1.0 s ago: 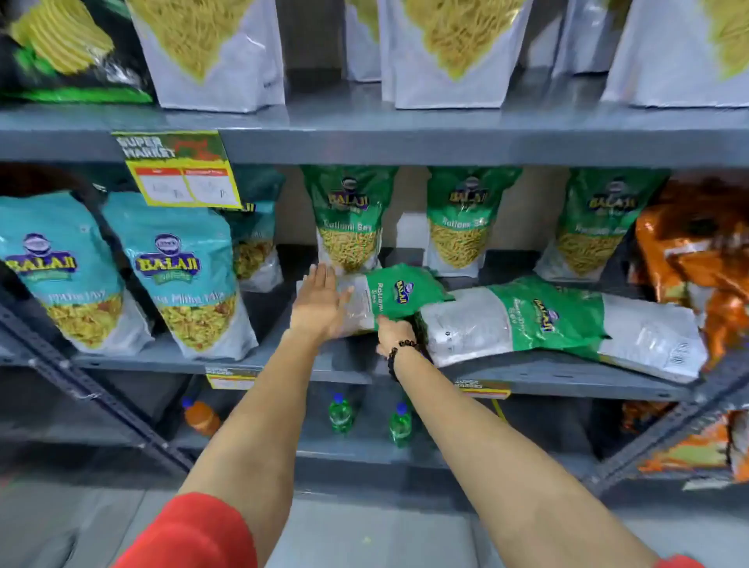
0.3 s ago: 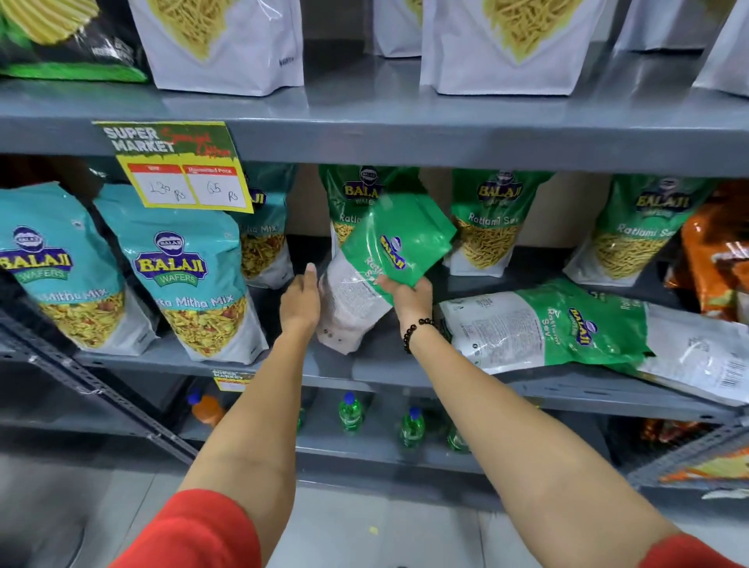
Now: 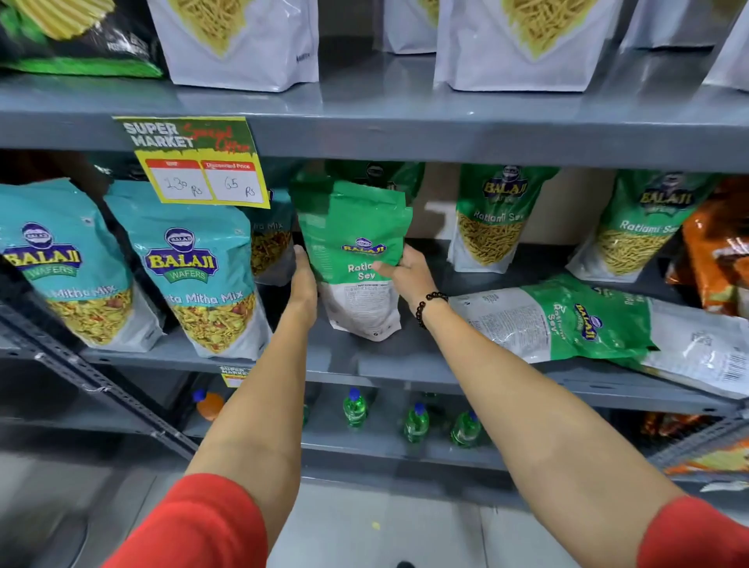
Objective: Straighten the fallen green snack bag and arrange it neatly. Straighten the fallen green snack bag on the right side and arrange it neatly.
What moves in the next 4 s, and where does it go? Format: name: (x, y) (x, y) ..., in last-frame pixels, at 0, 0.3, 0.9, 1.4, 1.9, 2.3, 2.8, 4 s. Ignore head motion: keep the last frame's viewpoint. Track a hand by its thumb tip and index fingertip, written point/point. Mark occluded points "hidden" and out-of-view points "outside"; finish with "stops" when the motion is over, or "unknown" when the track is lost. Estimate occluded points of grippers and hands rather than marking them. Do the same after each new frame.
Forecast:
green Balaji Ratlami Sev snack bag: (356, 256) (359, 254) (359, 266) (358, 256) (358, 274) (359, 278) (355, 283) (345, 291)
green Balaji Ratlami Sev snack bag: (550, 322) (550, 322) (550, 322) (550, 322) (550, 322) (550, 322) (548, 323) (503, 275)
left hand: (301, 246)/(323, 252) (291, 245)/(303, 259) (292, 275)/(319, 297) (343, 298)/(332, 281) (338, 323)/(321, 305) (338, 331)/(322, 313) (369, 299)/(297, 269) (457, 277)/(446, 295)
right hand: (373, 268)/(374, 252) (371, 274)/(393, 302) (340, 325)/(378, 292) (374, 308)/(389, 288) (364, 329)/(382, 307) (364, 335)/(386, 314) (449, 313)/(467, 303) (555, 279)/(558, 262)

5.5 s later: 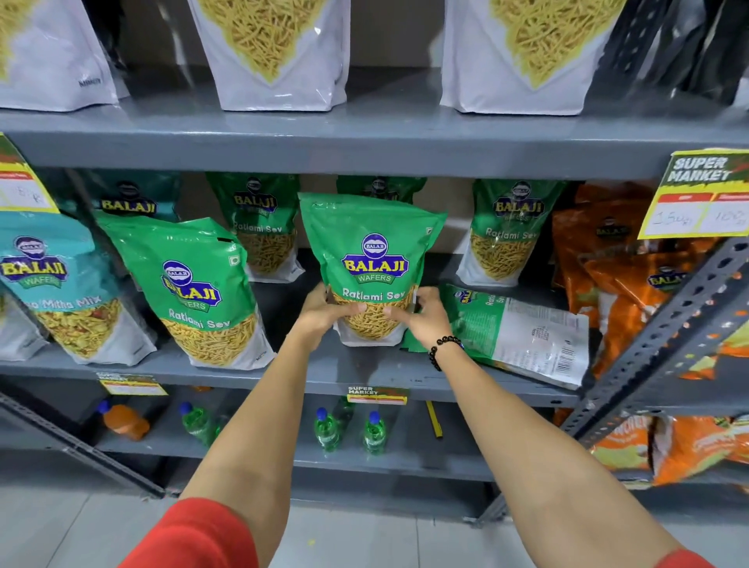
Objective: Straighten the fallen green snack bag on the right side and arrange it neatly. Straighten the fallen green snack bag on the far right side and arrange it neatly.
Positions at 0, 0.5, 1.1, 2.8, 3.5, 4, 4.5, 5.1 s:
green Balaji Ratlami Sev snack bag: (372, 268) (361, 288) (362, 292) (355, 295) stops
green Balaji Ratlami Sev snack bag: (501, 330) (501, 330) (501, 330) (510, 305) (520, 277) (526, 282) (531, 274) (556, 295)
left hand: (365, 309)/(353, 284) (351, 329)/(334, 306) (351, 337)/(327, 317) (441, 274)/(434, 295) (449, 253)/(455, 276) (464, 283)/(474, 304) (521, 308)/(490, 282) (543, 326)/(507, 306)
right hand: (384, 311)/(411, 297) (372, 332)/(395, 312) (379, 347)/(419, 313) (545, 290)/(528, 285) (502, 320)/(512, 310) (517, 318)/(527, 304) (567, 304)/(562, 298) (551, 306)/(558, 301)

